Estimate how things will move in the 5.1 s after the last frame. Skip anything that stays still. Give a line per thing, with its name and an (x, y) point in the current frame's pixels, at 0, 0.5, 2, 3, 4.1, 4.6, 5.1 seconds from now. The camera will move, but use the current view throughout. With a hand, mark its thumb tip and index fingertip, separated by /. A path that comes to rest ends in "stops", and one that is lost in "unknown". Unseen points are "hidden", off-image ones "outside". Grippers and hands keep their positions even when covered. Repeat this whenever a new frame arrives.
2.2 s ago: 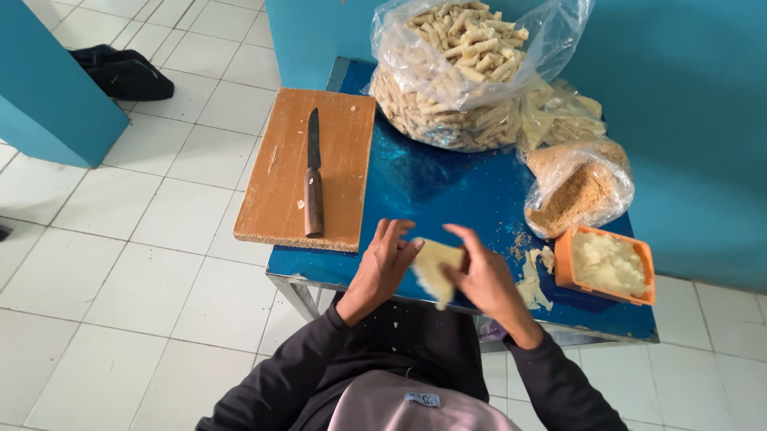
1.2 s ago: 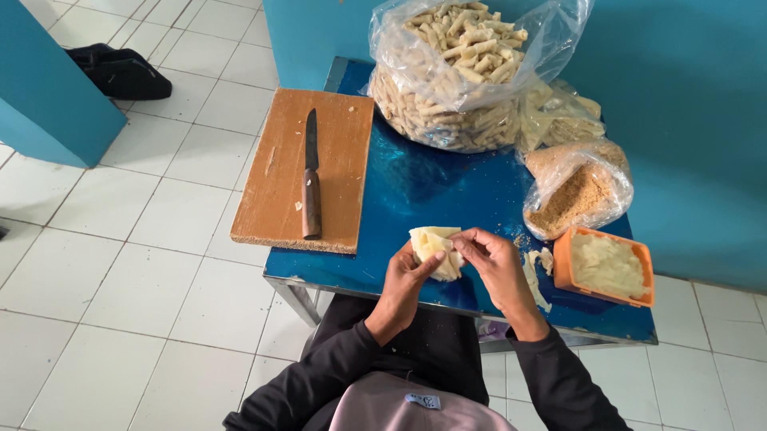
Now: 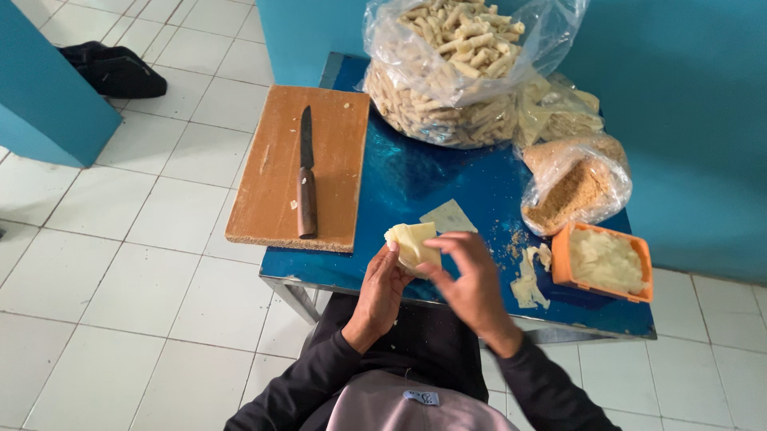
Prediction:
stack of pale yellow pastry wrappers: (412, 245) (414, 264) (405, 262) (395, 269) (419, 267) stops
thin pastry wrapper sheet: hidden (431, 255) (446, 221) hidden hidden hidden hidden
left hand: (390, 243)/(415, 237) (414, 256)/(419, 248) (374, 245)/(407, 251) (382, 255)/(399, 257) (424, 266)/(426, 256) (421, 267)/(421, 249) (415, 268)/(426, 243)
right hand: (427, 262)/(434, 241) (445, 250)/(436, 253) (427, 266)/(431, 243) (457, 234)/(451, 227) (432, 267)/(430, 265) (433, 265)/(429, 258) (426, 273)/(430, 260)

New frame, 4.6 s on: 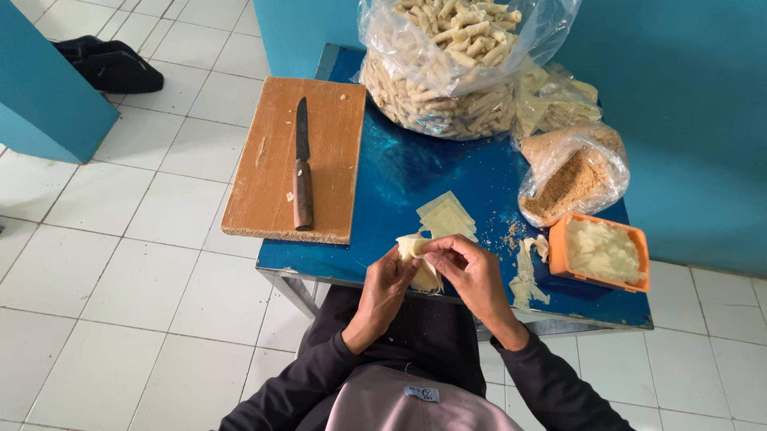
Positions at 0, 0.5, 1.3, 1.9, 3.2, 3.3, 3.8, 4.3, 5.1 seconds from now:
stack of pale yellow pastry wrappers: (418, 262) (419, 257) (423, 255) (415, 261) (420, 263) (418, 264) (395, 250) (411, 250) (419, 262)
thin pastry wrapper sheet: hidden hidden (427, 246) (454, 244) (449, 224) (449, 224) hidden hidden hidden
thin pastry wrapper sheet: hidden hidden hidden hidden (423, 246) (435, 253) (447, 235) (453, 236) hidden
left hand: (419, 259)/(419, 241) (413, 260)/(423, 235) (409, 256)/(423, 236) (397, 248)/(418, 249) (413, 257)/(419, 243) (416, 258)/(421, 247) (377, 243)/(398, 239) (380, 242)/(409, 238) (416, 256)/(422, 243)
right hand: (430, 257)/(427, 250) (424, 265)/(428, 252) (421, 264)/(428, 252) (475, 236)/(469, 235) (434, 256)/(431, 253) (442, 251)/(437, 253) (453, 254)/(448, 247) (443, 265)/(446, 249) (470, 240)/(464, 240)

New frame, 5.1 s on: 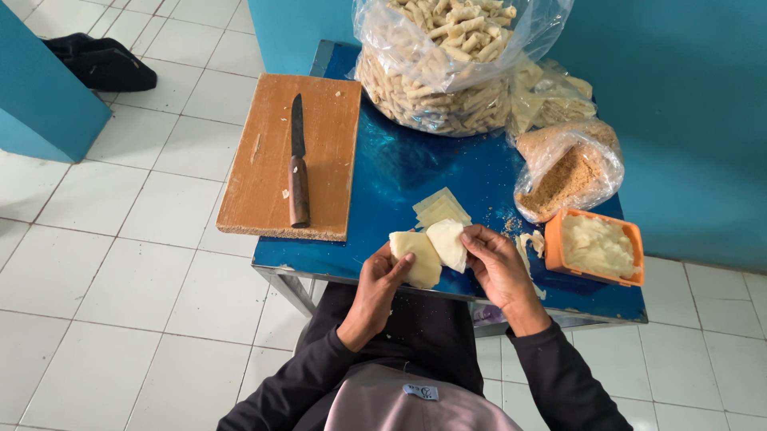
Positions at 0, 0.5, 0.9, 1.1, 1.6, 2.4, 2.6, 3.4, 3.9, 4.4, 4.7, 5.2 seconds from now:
stack of pale yellow pastry wrappers: (416, 259) (423, 261) (415, 261) (409, 259) (389, 249) (416, 267) (408, 261) (387, 248) (384, 243) (371, 242) stops
thin pastry wrapper sheet: hidden (430, 251) (468, 226) (481, 218) (444, 251) hidden hidden hidden hidden hidden hidden hidden
thin pastry wrapper sheet: hidden hidden hidden hidden hidden (435, 249) (459, 240) (441, 259) (531, 283) (545, 292) (557, 287) (562, 284)
torn pastry scrap: (525, 282) (525, 282) (525, 282) (525, 282) (525, 282) (525, 282) (525, 282) (525, 282) (525, 282) (525, 282) (532, 272) (542, 265)
left hand: (412, 253)/(419, 240) (426, 257)/(430, 245) (404, 258)/(417, 251) (390, 251)/(406, 251) (369, 243)/(388, 239) (410, 257)/(421, 250) (397, 253)/(409, 240) (368, 239)/(386, 233) (377, 236)/(362, 201) (456, 264)/(469, 237) (533, 274)/(534, 254) (531, 259)/(527, 253)
right hand: (466, 237)/(461, 237) (444, 254)/(440, 252) (493, 223)/(488, 222) (494, 221)/(492, 219) (447, 274)/(446, 267) (449, 247)/(443, 243) (479, 233)/(472, 230) (446, 275)/(443, 267) (539, 266)/(527, 255) (543, 279)/(540, 269) (551, 264)/(549, 260) (562, 265)/(568, 245)

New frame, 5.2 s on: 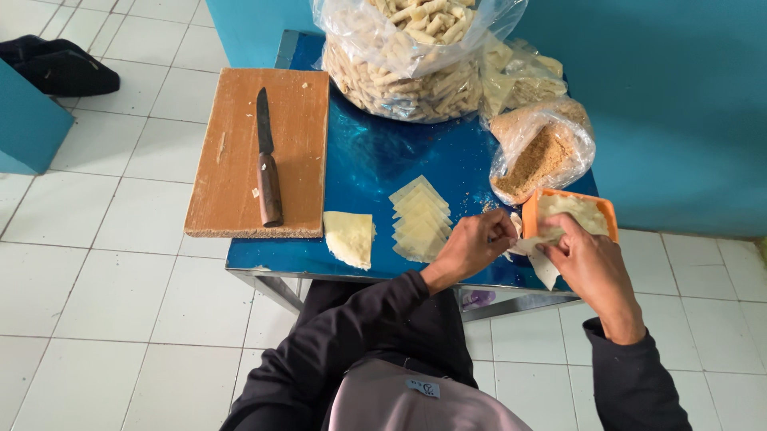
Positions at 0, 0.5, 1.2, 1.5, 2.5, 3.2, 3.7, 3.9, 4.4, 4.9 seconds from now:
thin pastry wrapper sheet: (543, 263) (516, 263) (451, 286) (446, 289) (475, 263) (465, 243) (470, 230) (470, 232) (440, 246) (427, 248)
torn pastry scrap: (521, 247) (478, 260) hidden hidden (367, 182) stops
left hand: (511, 241)/(507, 235) (466, 242)/(463, 241) (391, 247)/(399, 225) (378, 239)/(387, 206) (419, 278)/(424, 254) (418, 255)/(426, 249) (422, 252)/(422, 248) (413, 226)/(415, 231) (431, 240)/(431, 243) (409, 239)/(412, 218)
right hand: (542, 245)/(547, 225) (513, 242)/(506, 220) (451, 266)/(423, 238) (456, 275)/(423, 240) (469, 254)/(453, 217) (472, 242)/(463, 219) (486, 222)/(471, 203) (483, 225)/(469, 204) (442, 252)/(442, 232) (427, 252)/(446, 258)

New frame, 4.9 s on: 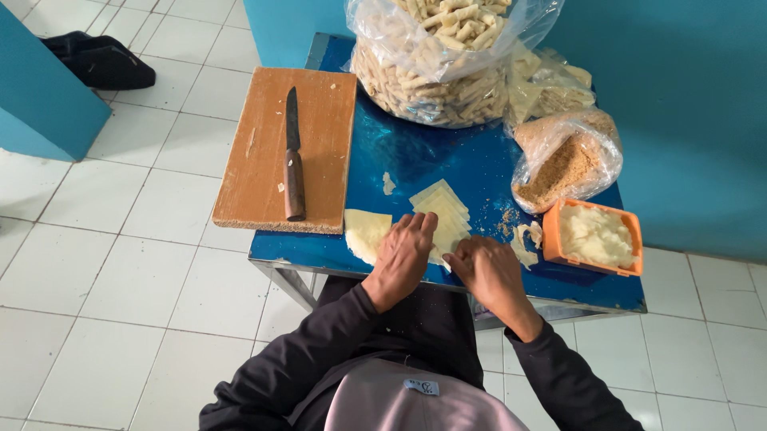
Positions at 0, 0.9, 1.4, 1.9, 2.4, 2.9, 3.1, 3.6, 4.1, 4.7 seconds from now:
thin pastry wrapper sheet: (443, 253) (447, 233) (440, 249) (438, 251) (447, 250) stops
left hand: (425, 243)/(430, 222) (446, 243)/(449, 208) (418, 275)/(430, 257) (418, 283)/(429, 263) (438, 291)/(439, 257) (438, 288)/(439, 256) (440, 289)/(441, 257) (437, 287)/(438, 256) (435, 275)/(428, 240) (440, 264)/(434, 230)
right hand: (443, 257)/(462, 264) (463, 230)/(455, 203) (454, 263)/(448, 256) (456, 275)/(447, 268) (559, 270)/(578, 243) (561, 270)/(571, 255) (556, 266)/(571, 252) (481, 255)/(448, 232) (480, 258)/(447, 231) (485, 250)/(438, 231)

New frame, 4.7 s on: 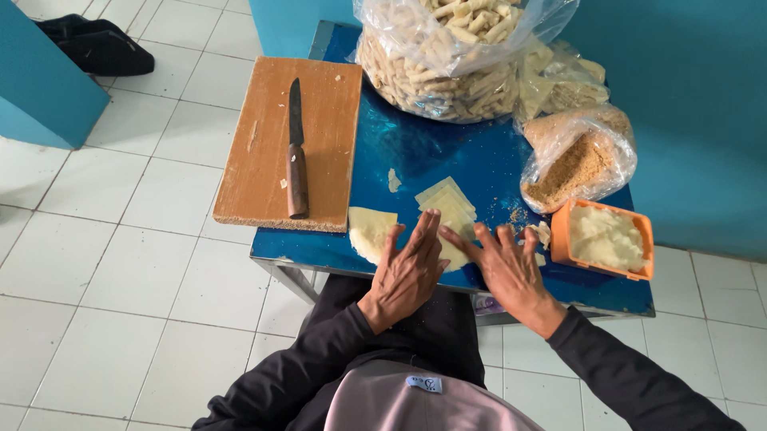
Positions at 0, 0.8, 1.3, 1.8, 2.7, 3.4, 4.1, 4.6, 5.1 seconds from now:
left hand: (444, 262)/(439, 227) (456, 267)/(441, 243) (454, 266)/(441, 246) (455, 266)/(440, 247) (453, 262)/(439, 246) (421, 250)/(427, 240) (423, 258)/(410, 240) (423, 258)/(409, 241) (419, 257)/(419, 238)
right hand: (490, 247)/(443, 228) (489, 219)/(452, 188) (489, 215)/(443, 193) (493, 198)/(458, 171) (521, 216)/(493, 189) (585, 277)/(568, 264) (529, 194)/(538, 200) (474, 234)/(476, 231) (483, 278)/(449, 251)

